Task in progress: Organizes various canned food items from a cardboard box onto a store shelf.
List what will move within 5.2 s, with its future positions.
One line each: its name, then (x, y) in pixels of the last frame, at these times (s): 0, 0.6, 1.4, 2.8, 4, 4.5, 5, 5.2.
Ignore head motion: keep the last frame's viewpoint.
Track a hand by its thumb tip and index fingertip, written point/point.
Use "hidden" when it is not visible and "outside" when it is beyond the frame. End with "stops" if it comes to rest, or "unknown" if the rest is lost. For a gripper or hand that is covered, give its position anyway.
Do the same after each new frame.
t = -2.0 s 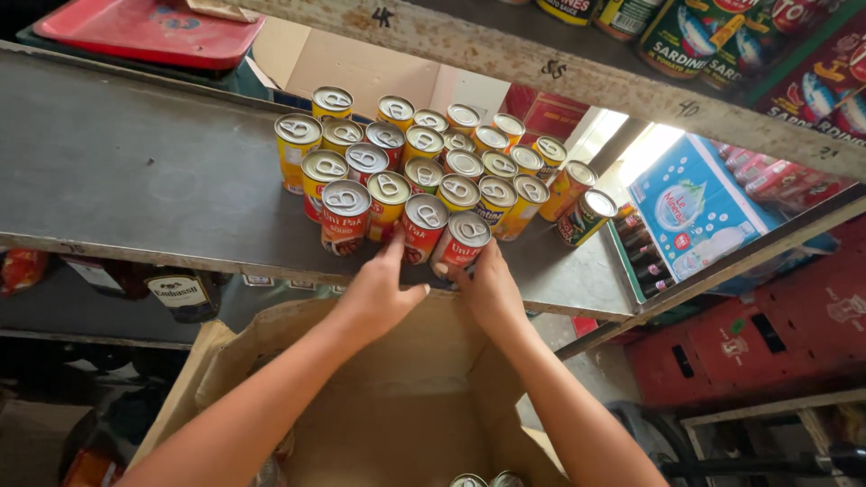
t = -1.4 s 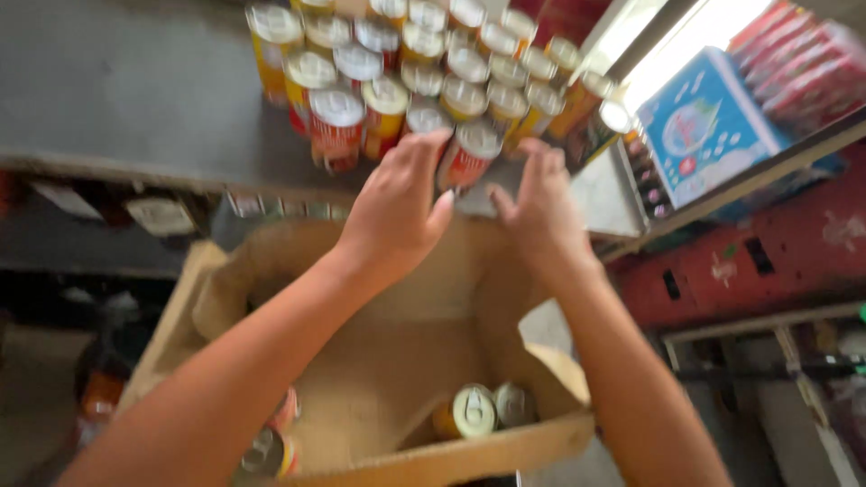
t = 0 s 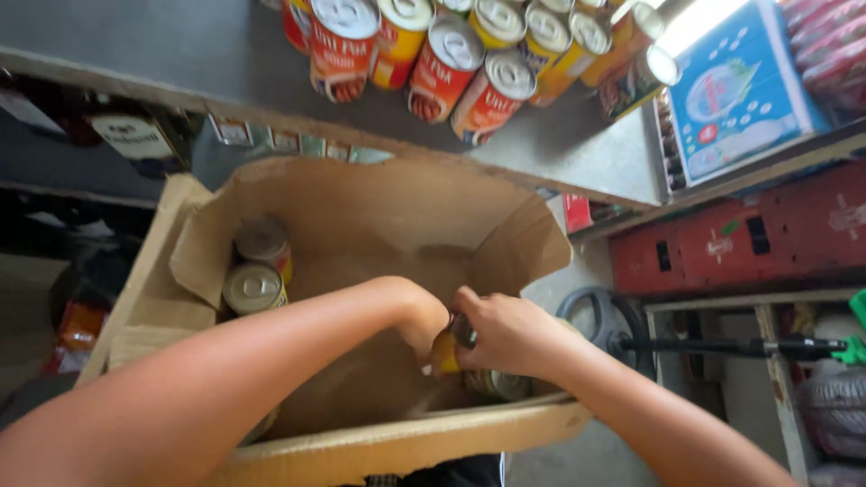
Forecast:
yellow can: (448, 348) (440, 258) (479, 154) (508, 110) (549, 119) (553, 79) stops
green can: (498, 383) (486, 355) (516, 212) (555, 107) (596, 83) stops
left hand: (423, 378)/(437, 359) (414, 298)/(417, 270) (463, 215)/(478, 147) (491, 162)/(474, 88) (497, 203)/(505, 124) (457, 185)/(481, 115) (291, 183)/(308, 138) (233, 282)/(226, 252)
right hand: (457, 354)/(463, 312) (495, 357)/(485, 314) (523, 245)/(530, 181) (545, 133)/(578, 114) (536, 146)/(576, 118) (541, 113)/(566, 136) (326, 223)/(356, 199) (278, 271)/(253, 229)

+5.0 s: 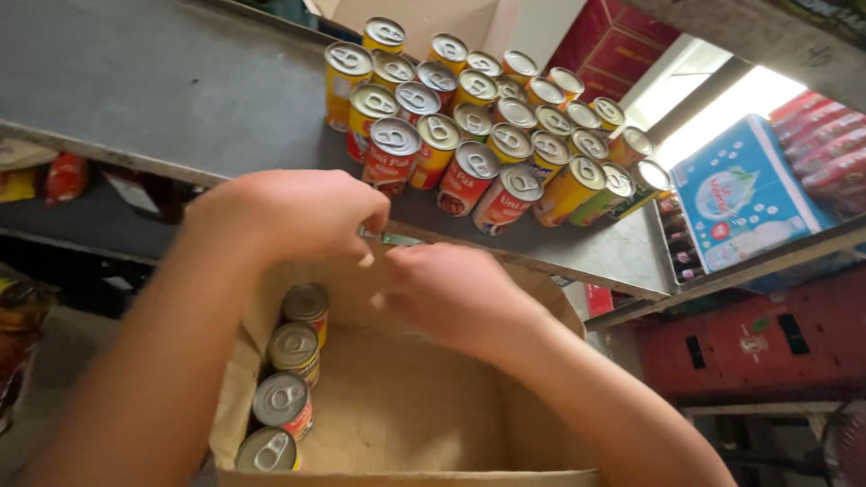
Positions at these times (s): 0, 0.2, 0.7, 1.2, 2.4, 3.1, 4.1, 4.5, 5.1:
yellow and red Argentina can: (295, 353) (295, 353) (307, 359) (318, 364) (414, 363) (512, 212) (477, 207) (464, 196) (461, 192)
red Uni-Pak squid can: (284, 405) (284, 405) (299, 402) (286, 410) (296, 414) (454, 192) (434, 181) (429, 166) (419, 166)
left hand: (362, 267)/(375, 233) (305, 344)/(300, 320) (289, 385)/(297, 359) (285, 386)/(303, 325) (245, 461)/(301, 426) (477, 231)/(476, 159) (441, 217)/(437, 202) (420, 226)/(430, 193) (397, 229)/(395, 216)
right hand: (383, 299)/(406, 281) (335, 339)/(319, 302) (321, 415)/(300, 343) (331, 396)/(316, 331) (429, 382)/(406, 330) (488, 250)/(501, 175) (460, 229)/(517, 206) (456, 222)/(493, 202) (448, 236)/(467, 219)

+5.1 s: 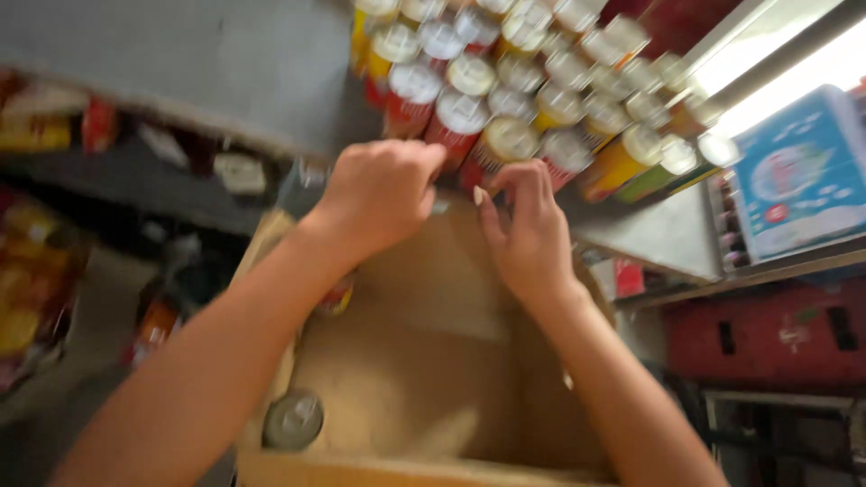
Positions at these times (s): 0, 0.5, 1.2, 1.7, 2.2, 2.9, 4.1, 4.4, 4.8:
yellow and red Argentina can: (336, 294) (330, 266) (326, 246) (427, 282) (459, 138) (460, 147) (449, 102) (440, 97) (437, 94)
yellow and red 555 sardines can: (294, 421) (294, 421) (326, 399) (428, 364) (551, 192) (546, 188) (554, 154) (551, 140) (550, 130)
left hand: (426, 186)/(424, 171) (370, 289)/(371, 282) (362, 311)/(367, 295) (413, 287)/(424, 250) (477, 173)/(473, 82) (454, 212)/(477, 121) (475, 158)/(479, 78) (462, 138)/(473, 72) (459, 128)/(470, 67)
right hand: (482, 199)/(504, 182) (362, 437)/(310, 371) (351, 425)/(313, 375) (446, 405)/(412, 335) (535, 221)/(566, 156) (524, 234)/(579, 127) (530, 195)/(575, 100) (533, 187)/(573, 82) (535, 176)/(571, 71)

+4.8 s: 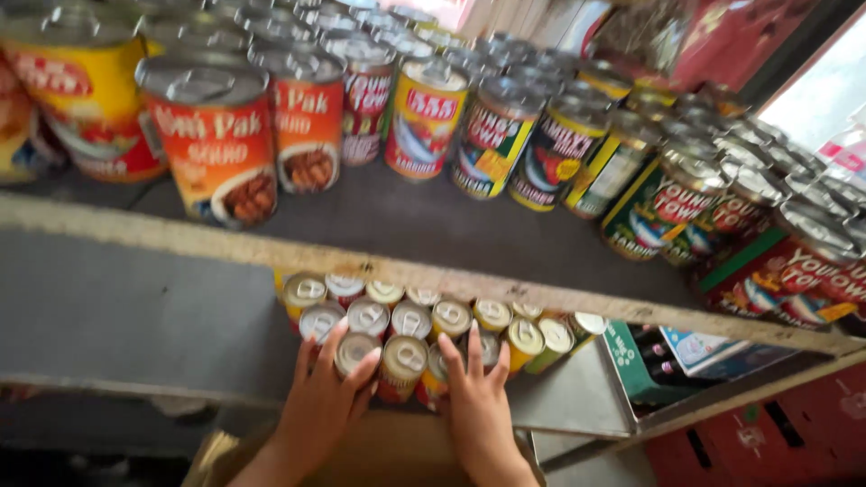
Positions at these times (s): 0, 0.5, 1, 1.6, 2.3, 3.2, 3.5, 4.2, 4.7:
yellow and red Argentina can: (402, 368) (402, 368) (402, 368) (402, 368) (402, 368) (420, 410) (418, 427) (421, 401) (422, 413)
yellow and red Argentina can: (357, 360) (359, 378) (360, 397) stops
yellow and red 555 sardines can: (438, 373) (448, 406) (448, 406) (448, 406) (448, 406) (462, 415) (464, 433) (486, 408) (450, 384)
left hand: (374, 389)/(372, 354) (386, 387)/(385, 353) (522, 174)/(557, 104) (451, 365)/(470, 329) outside/(403, 478) (401, 471)/(417, 438) (423, 467)/(415, 451) (428, 440)/(414, 384) (428, 442)/(412, 370)
right hand: (440, 400)/(441, 335) (445, 448)/(448, 370) (590, 167)/(602, 120) (504, 344)/(521, 318) outside/(409, 478) (455, 448)/(469, 428) (448, 454)/(464, 439) (463, 430)/(530, 375) (423, 431)/(453, 376)

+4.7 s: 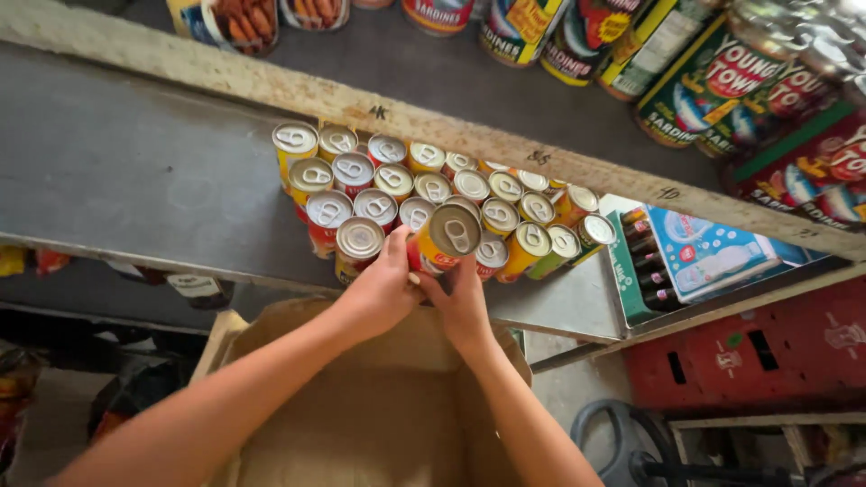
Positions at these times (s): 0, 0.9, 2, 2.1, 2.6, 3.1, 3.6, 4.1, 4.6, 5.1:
red Uni-Pak squid can: (415, 215) (415, 215) (415, 215) (415, 215) (415, 215) (415, 215) (415, 215) (415, 215) (405, 234) (404, 240)
yellow and red Argentina can: (417, 275) (409, 285) (416, 274) (418, 279) (366, 292) (215, 235) (180, 232) (167, 249) stops
yellow and red 555 sardines can: (444, 238) (435, 239) (437, 235) (444, 238) (388, 238) (199, 175) (160, 174) (136, 182) stops
left hand: (421, 287)/(409, 225) (409, 308)/(399, 236) (409, 295)/(400, 241) (420, 294)/(406, 238) (402, 295)/(357, 227) (251, 217)/(207, 194) (207, 204)/(160, 182) (252, 230)/(201, 208) (373, 273)/(346, 255) (363, 260)/(331, 234)
right hand: (416, 277)/(446, 232) (415, 276)/(443, 246) (410, 287)/(424, 257) (413, 290)/(433, 252) (380, 304)/(387, 253) (236, 244)/(231, 196) (355, 215)/(350, 188) (462, 219)/(462, 204) (414, 252)/(424, 236) (402, 262)/(416, 249)

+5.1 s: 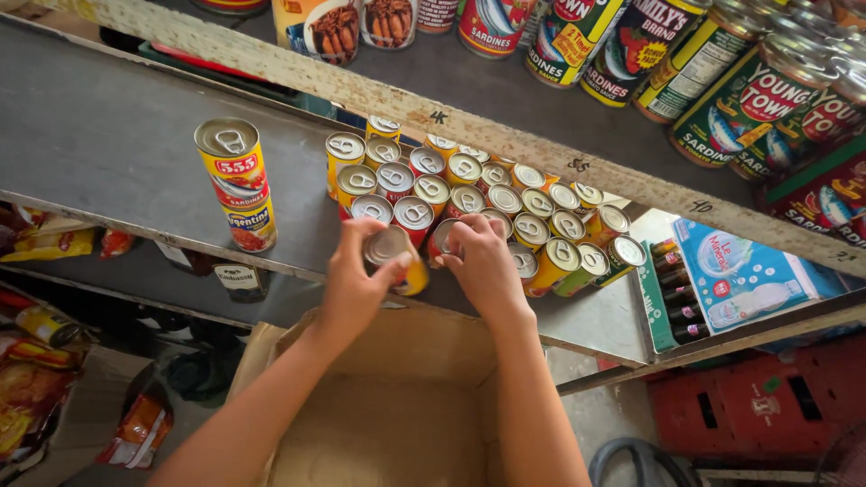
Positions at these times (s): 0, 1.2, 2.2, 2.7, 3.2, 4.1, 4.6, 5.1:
red Uni-Pak squid can: (445, 242) (444, 258) (445, 257) (432, 267) (425, 274) (429, 260) (498, 211) (443, 225)
yellow and red Argentina can: (395, 260) (403, 269) (402, 255) (404, 229) (429, 225) (391, 219) (431, 265) (421, 267)
left hand: (407, 256)/(379, 230) (379, 276)/(381, 252) (405, 278)/(381, 234) (417, 258)/(382, 210) (424, 257)/(407, 199) (410, 258)/(374, 224) (428, 299)/(415, 250) (439, 275)/(418, 230)
right hand: (440, 264)/(455, 251) (442, 267)/(453, 226) (449, 277)/(453, 227) (422, 282)/(432, 237) (407, 292)/(411, 248) (416, 291)/(423, 256) (483, 236)/(508, 199) (438, 256)/(459, 209)

